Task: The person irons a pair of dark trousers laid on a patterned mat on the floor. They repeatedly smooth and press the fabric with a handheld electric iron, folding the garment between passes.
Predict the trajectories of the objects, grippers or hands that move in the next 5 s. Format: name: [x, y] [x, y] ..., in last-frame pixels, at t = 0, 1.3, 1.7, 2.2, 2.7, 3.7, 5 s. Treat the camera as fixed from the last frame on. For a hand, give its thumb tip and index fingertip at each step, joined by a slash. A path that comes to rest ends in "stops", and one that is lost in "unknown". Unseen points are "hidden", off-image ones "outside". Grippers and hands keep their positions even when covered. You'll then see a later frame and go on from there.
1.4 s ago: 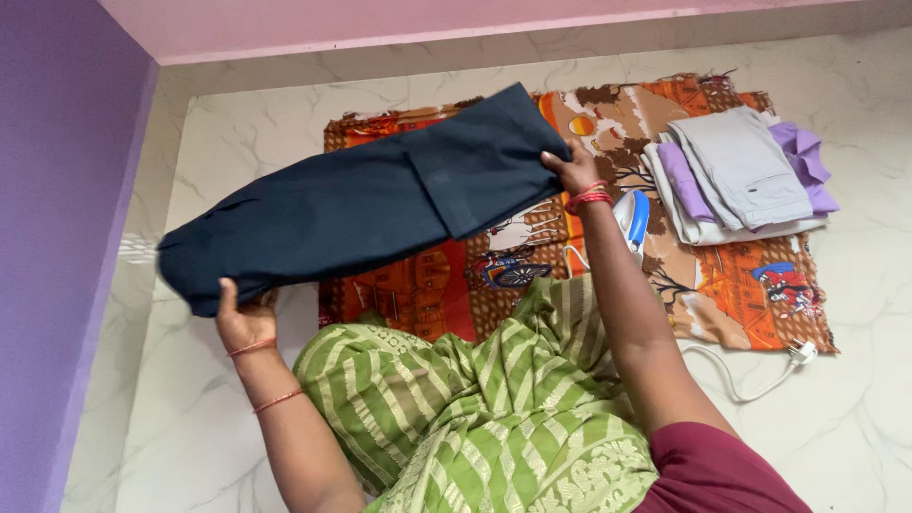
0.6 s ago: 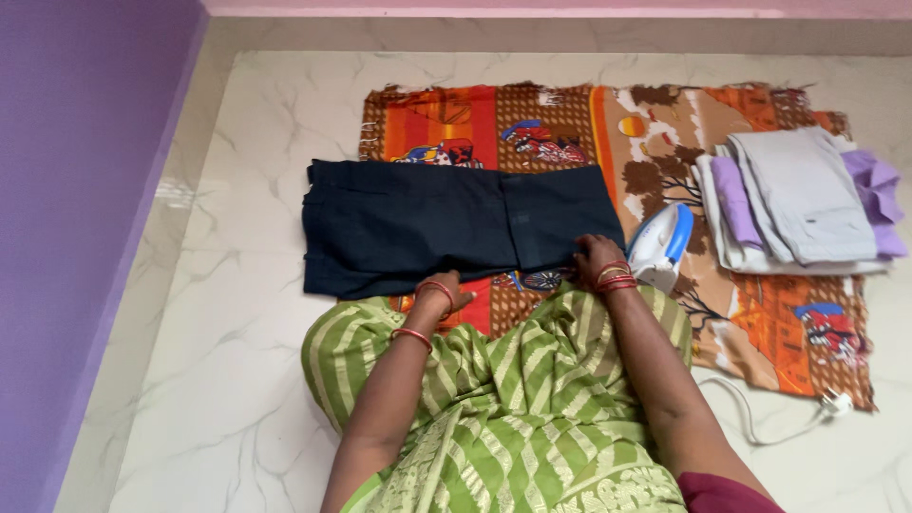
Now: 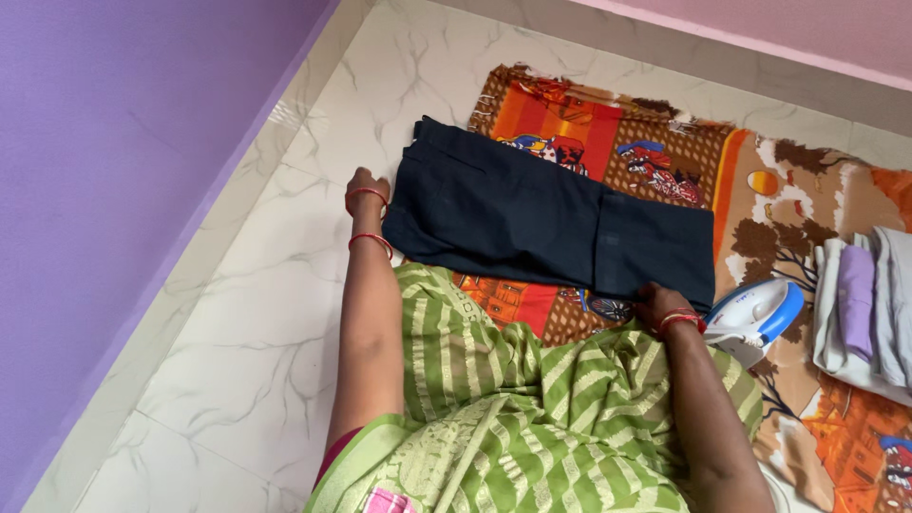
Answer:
blue and white electric iron: [751, 316] [751, 316] [751, 316] [741, 305] [739, 309] [678, 257] [682, 254]
left hand: [384, 180]/[370, 178] [383, 216]/[371, 218] [369, 214]/[363, 199] [512, 225]/[509, 208] [555, 303]/[576, 275] [554, 322]/[572, 293] [548, 325]/[544, 311]
right hand: [631, 304]/[642, 290] [630, 309]/[642, 296] [630, 308]/[643, 297] [763, 299]/[805, 301] [746, 303]/[767, 307] [692, 260]/[724, 251] [678, 271]/[715, 245]

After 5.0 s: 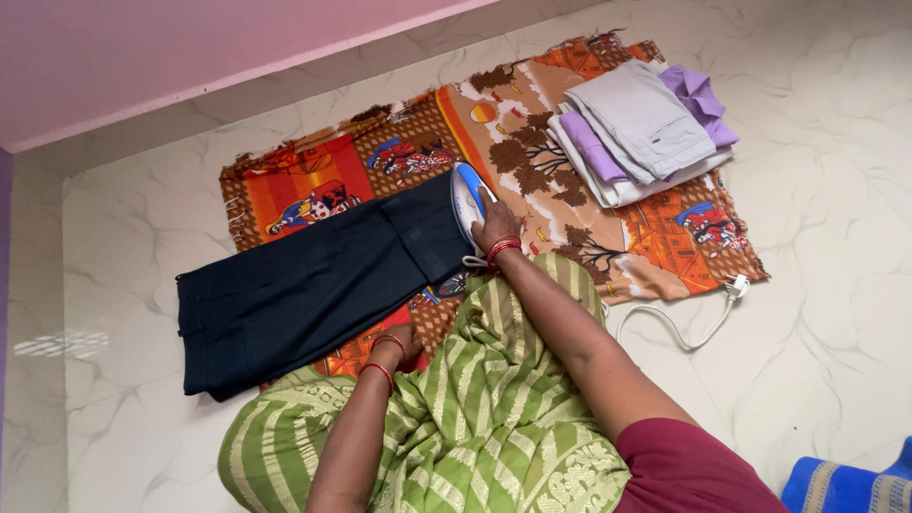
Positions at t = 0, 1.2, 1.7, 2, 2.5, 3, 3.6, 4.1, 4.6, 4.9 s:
blue and white electric iron: [473, 207] [472, 211] [468, 217] [452, 224] [430, 241] [429, 238] [414, 248] [445, 229] [463, 214] [512, 202]
left hand: [422, 343]/[413, 333] [413, 339]/[398, 300] stops
right hand: [475, 226]/[482, 187] [471, 233]/[481, 192] [466, 238]/[477, 196] [458, 245]/[462, 203] [445, 256]/[440, 217] [442, 250]/[443, 219] [429, 262]/[429, 225] [448, 249]/[461, 216] [465, 229]/[483, 200] [505, 213]/[534, 195]

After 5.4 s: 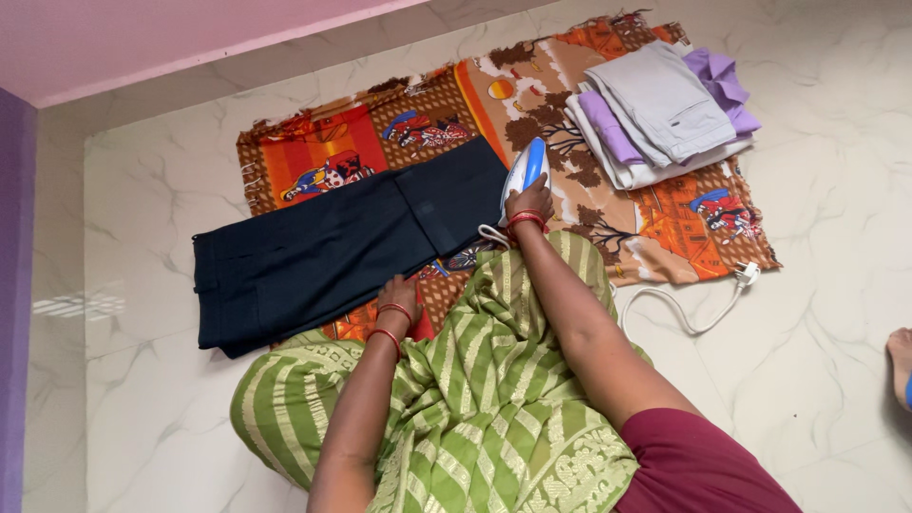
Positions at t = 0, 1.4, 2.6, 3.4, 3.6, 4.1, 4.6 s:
dark navy trousers: [356, 244] [336, 235] [348, 235] [276, 259] [279, 256] [274, 261] [273, 261]
blue and white electric iron: [526, 178] [544, 200] stops
left hand: [422, 306]/[411, 277] [441, 306]/[435, 303] [438, 304]/[430, 285] [368, 252]/[349, 241] [356, 249]/[330, 228] [244, 277]/[219, 276] [254, 281]/[219, 298]
right hand: [512, 191]/[548, 173] [449, 211]/[442, 204] [492, 195]/[512, 184] [368, 298]/[356, 282] [387, 293]/[376, 284] [406, 280]/[400, 272] [403, 281]/[398, 273]

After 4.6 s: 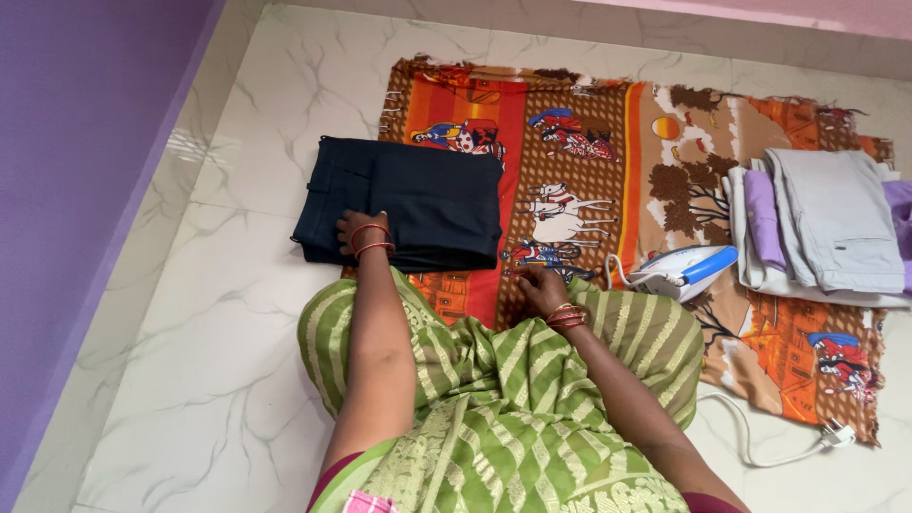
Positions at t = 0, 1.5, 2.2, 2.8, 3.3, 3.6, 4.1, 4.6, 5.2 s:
dark navy trousers: [403, 204] [388, 208] [403, 202] [440, 176] [523, 227] stops
blue and white electric iron: [687, 271] [687, 271] [687, 271] [687, 271] [687, 271] [693, 270] [679, 271] [555, 256] [534, 246]
left hand: [387, 215]/[349, 215] [329, 217]/[290, 235] [345, 193]/[338, 197] [399, 165]/[387, 141] [431, 234]/[403, 232] [438, 233]/[414, 216] [491, 259]/[476, 234] [485, 273]/[468, 219] [487, 286]/[456, 220]
right hand: [518, 280]/[515, 270] [518, 281]/[514, 274] [469, 251]/[468, 247] [516, 230]/[529, 205] [627, 262]/[633, 235] [703, 256]/[743, 251] [697, 253]/[705, 262] [580, 277]/[584, 238] [605, 208]/[605, 202]

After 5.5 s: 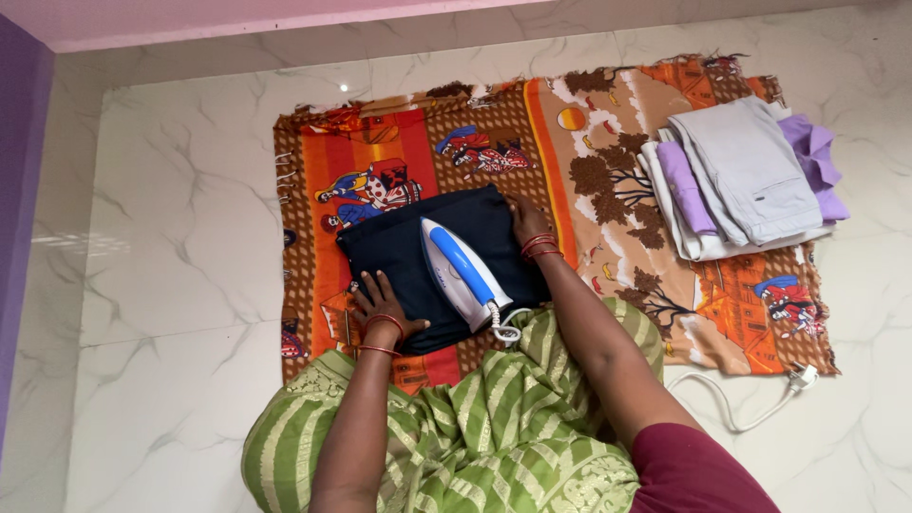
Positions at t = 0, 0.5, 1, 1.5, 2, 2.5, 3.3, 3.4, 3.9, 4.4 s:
blue and white electric iron: [462, 272] [462, 272] [462, 272] [462, 272] [462, 272] [462, 272] [490, 252] [505, 248] [540, 247] [537, 241]
left hand: [427, 327]/[377, 269] [429, 327]/[378, 271] [428, 328]/[378, 272] [429, 326]/[379, 271] [430, 328]/[379, 272] [430, 327]/[380, 271] [432, 322]/[383, 267] [432, 319]/[384, 266] [431, 320]/[383, 269] [421, 334]/[388, 298]
right hand: [510, 204]/[509, 195] [506, 198]/[501, 193] [539, 168]/[535, 169] [493, 201]/[501, 206] [496, 190]/[492, 190] [487, 198]/[487, 190] [496, 249]/[511, 216] [510, 245]/[529, 212] [547, 238]/[567, 209] [541, 238]/[565, 216]

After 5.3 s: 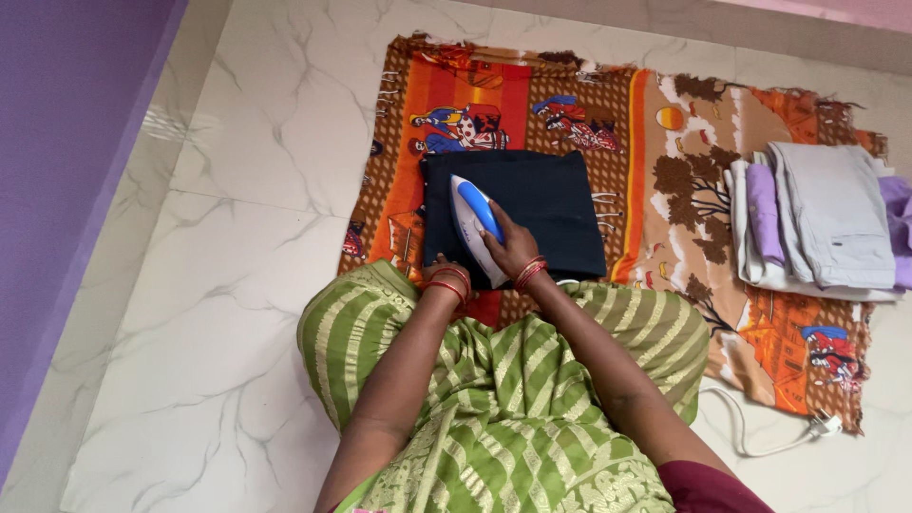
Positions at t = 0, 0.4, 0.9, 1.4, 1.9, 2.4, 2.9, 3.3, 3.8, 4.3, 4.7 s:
blue and white electric iron: [480, 227] [466, 202] [468, 215] [464, 261] [470, 260] [498, 230] [500, 215] [535, 210] [570, 207] [594, 230] [601, 228]
left hand: [480, 294]/[453, 260] [471, 300]/[458, 272] [405, 194]/[407, 191] [395, 195]/[400, 194] [399, 198]/[404, 197] [472, 271]/[463, 226] stops
right hand: [481, 231]/[491, 197] [464, 194]/[474, 164] [466, 210]/[475, 182] [467, 267]/[463, 233] [478, 268]/[487, 240] [504, 240]/[520, 214] [507, 215]/[524, 193] [542, 211]/[563, 194] [578, 201]/[596, 190] [600, 229]/[620, 220] [609, 228]/[629, 223]

